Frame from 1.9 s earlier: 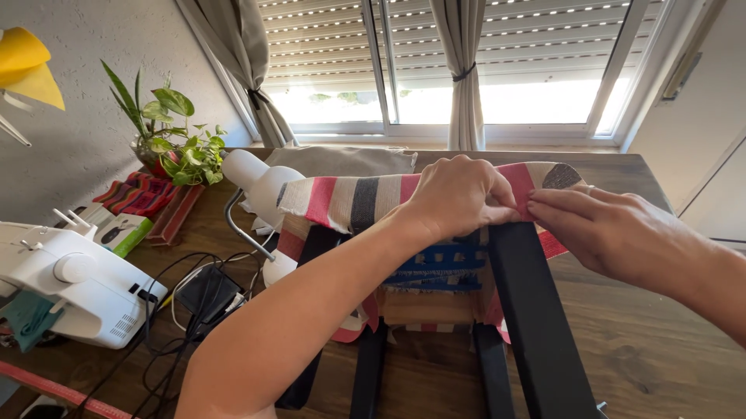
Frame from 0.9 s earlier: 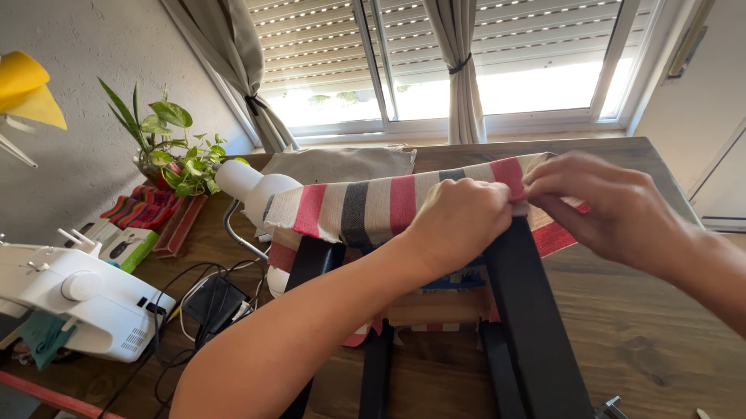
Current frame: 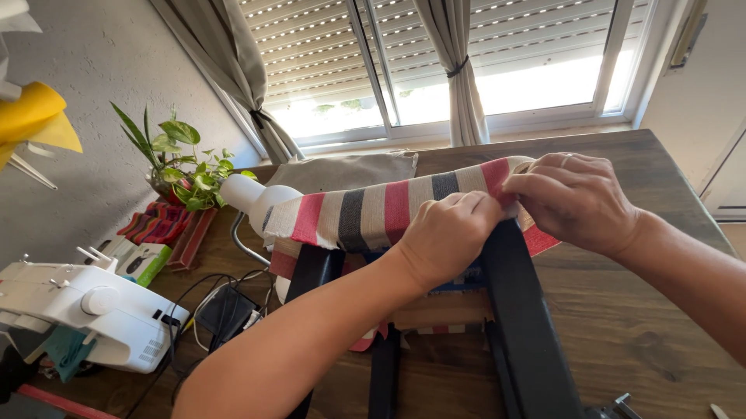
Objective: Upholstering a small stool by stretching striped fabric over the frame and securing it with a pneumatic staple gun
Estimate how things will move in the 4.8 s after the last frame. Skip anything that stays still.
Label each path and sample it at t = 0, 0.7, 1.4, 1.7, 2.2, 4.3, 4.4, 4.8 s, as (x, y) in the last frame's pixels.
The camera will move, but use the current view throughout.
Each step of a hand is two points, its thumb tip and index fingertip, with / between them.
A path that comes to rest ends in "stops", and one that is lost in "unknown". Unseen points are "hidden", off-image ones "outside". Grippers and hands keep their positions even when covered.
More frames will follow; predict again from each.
black-legged stool with striped fabric: (429, 265) (417, 265) (417, 266) (414, 264) (417, 263) (418, 255) (423, 257) (450, 252)
black pneumatic staple gun: (613, 410) (613, 410) (613, 410) (613, 410) (613, 410) hidden (690, 250) (639, 229)
orange coiled air hose: hidden hidden hidden hidden hidden hidden (691, 387) (685, 348)
left hand: (486, 212)/(485, 215) (493, 215)/(495, 199) (489, 212)/(491, 183) (474, 216)/(491, 170) (479, 215)/(504, 212) (515, 219)/(522, 213) (517, 221)/(529, 215) (528, 216)/(539, 201)
right hand: (517, 184)/(509, 188) (529, 222)/(504, 211) (535, 219)/(506, 199) (535, 212)/(507, 200) (549, 218)/(515, 209) unknown

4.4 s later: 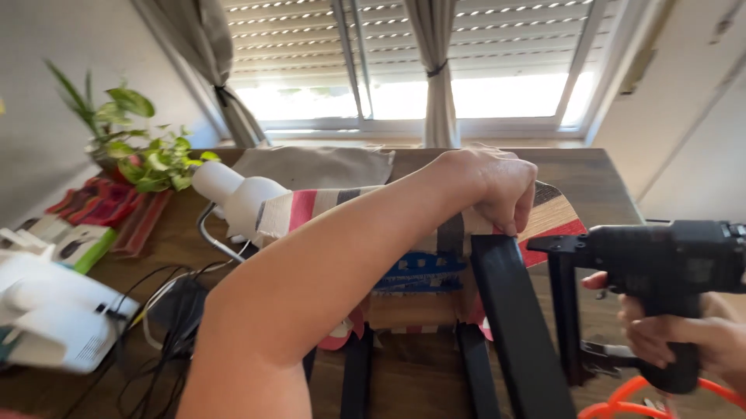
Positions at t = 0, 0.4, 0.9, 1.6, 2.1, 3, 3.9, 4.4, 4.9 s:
black-legged stool with striped fabric: (414, 268) (445, 265) (460, 254) (459, 252) (464, 258) (428, 277) (396, 277) (378, 300) (368, 296)
black pneumatic staple gun: (653, 270) (632, 248) (596, 234) (585, 242) (636, 300) (605, 405) (462, 413) (462, 413) hidden
orange coiled air hose: (653, 398) (653, 364) (621, 326) (603, 328) hidden hidden hidden hidden hidden
left hand: (511, 238)/(522, 233) (522, 234)/(532, 219) (525, 229)/(528, 222) (521, 228)/(518, 223) (526, 225)/(531, 218) (525, 232)/(487, 172) (284, 273)/(296, 273) (285, 257)/(293, 229) (275, 243)/(278, 250)
right hand: (723, 326)/(670, 286) (625, 301)/(577, 265) (596, 276)/(564, 265) (573, 277)/(584, 284) (626, 338)/(653, 367) (534, 401)/(550, 345) (517, 264)/(502, 252) (327, 263)/(321, 259) (310, 264)/(320, 257)

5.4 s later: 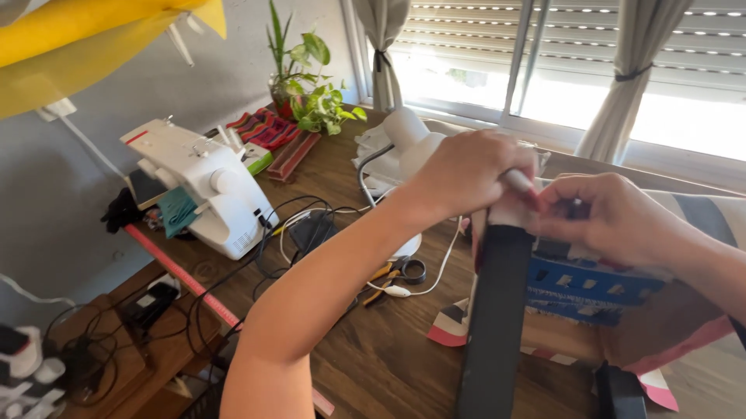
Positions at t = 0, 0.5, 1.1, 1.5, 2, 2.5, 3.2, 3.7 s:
left hand: (503, 178)/(522, 189) (543, 227)/(518, 224) (521, 216)/(515, 196) (517, 208)/(494, 201) (516, 222)/(493, 196) (486, 216)/(442, 210) (497, 213)/(506, 207) (484, 226)/(485, 226)
right hand: (532, 226)/(533, 227) (536, 210)/(548, 229) (539, 218)/(531, 228) (530, 223)/(540, 237) (532, 214)/(526, 214) (519, 227)/(517, 209) (521, 228)/(515, 217) (546, 232)/(531, 233)

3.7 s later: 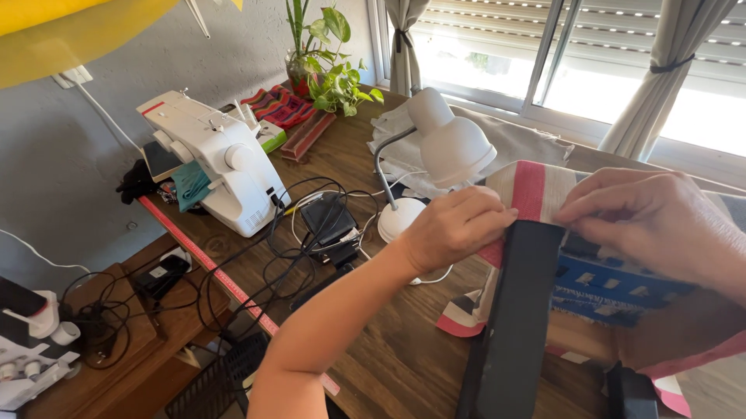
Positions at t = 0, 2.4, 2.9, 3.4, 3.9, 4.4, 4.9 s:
black-legged stool with striped fabric: (612, 274) (665, 238) (650, 258) (636, 254) (651, 255) (656, 243) (654, 234)
black pneumatic staple gun: hidden outside outside outside (550, 383) (560, 332) (574, 329)
orange coiled air hose: hidden hidden outside outside outside (458, 368) (471, 353)
left hand: (509, 215)/(509, 216) (625, 283)/(601, 262) (629, 302)/(591, 297) (591, 283)/(603, 272) (601, 276)/(620, 272) (595, 272)/(593, 278) (597, 269)/(598, 276)

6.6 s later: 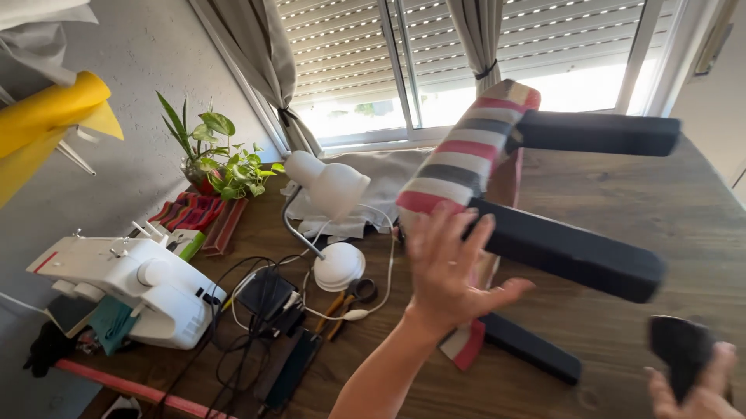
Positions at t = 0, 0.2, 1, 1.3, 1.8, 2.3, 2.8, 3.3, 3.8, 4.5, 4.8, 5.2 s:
black-legged stool with striped fabric: (490, 209) (518, 223) (473, 230) (476, 212) (484, 198) (494, 166) (502, 174) (536, 150) (497, 198) (485, 258) stops
black pneumatic staple gun: (682, 355) (741, 391) (611, 371) stops
left hand: (532, 285)/(489, 223) (630, 298)/(592, 234) (441, 359)/(413, 343) (417, 354)/(402, 346) (478, 313)/(426, 286) (503, 271)/(452, 258) (510, 268)/(492, 269) (474, 206)/(433, 178) (434, 214)/(398, 193) (414, 262)/(380, 264) (434, 251)/(388, 233) (544, 214)/(548, 206)
right hand: (652, 371)/(733, 342) (639, 391)/(680, 342) (526, 376)/(545, 342) (486, 359)/(501, 330) (520, 331)/(538, 302) (524, 245)/(513, 209) (529, 209)/(530, 182) (651, 157)/(638, 171) (622, 183)/(591, 204) (603, 238)/(581, 295) (627, 232)/(627, 171) (614, 206)/(611, 210)

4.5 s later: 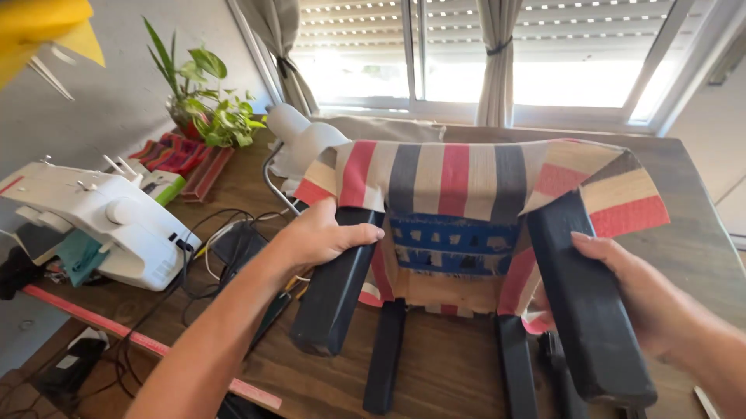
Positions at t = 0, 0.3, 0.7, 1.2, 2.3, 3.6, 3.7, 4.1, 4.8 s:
left hand: (381, 233)/(347, 231) (402, 225)/(357, 199) (522, 201)/(527, 194) (554, 212)/(509, 206) (532, 172)/(508, 196) (527, 193)/(539, 185) (533, 199)/(545, 190) (542, 215)/(546, 186) (570, 192)/(540, 202)
right hand: (577, 234)/(543, 287) (601, 231)/(615, 167) (594, 202)/(590, 206) (597, 165)/(588, 179) (560, 213)/(558, 192) (551, 196)/(558, 179) (599, 205)/(582, 180) (561, 197)/(556, 183) (572, 189)/(567, 185)

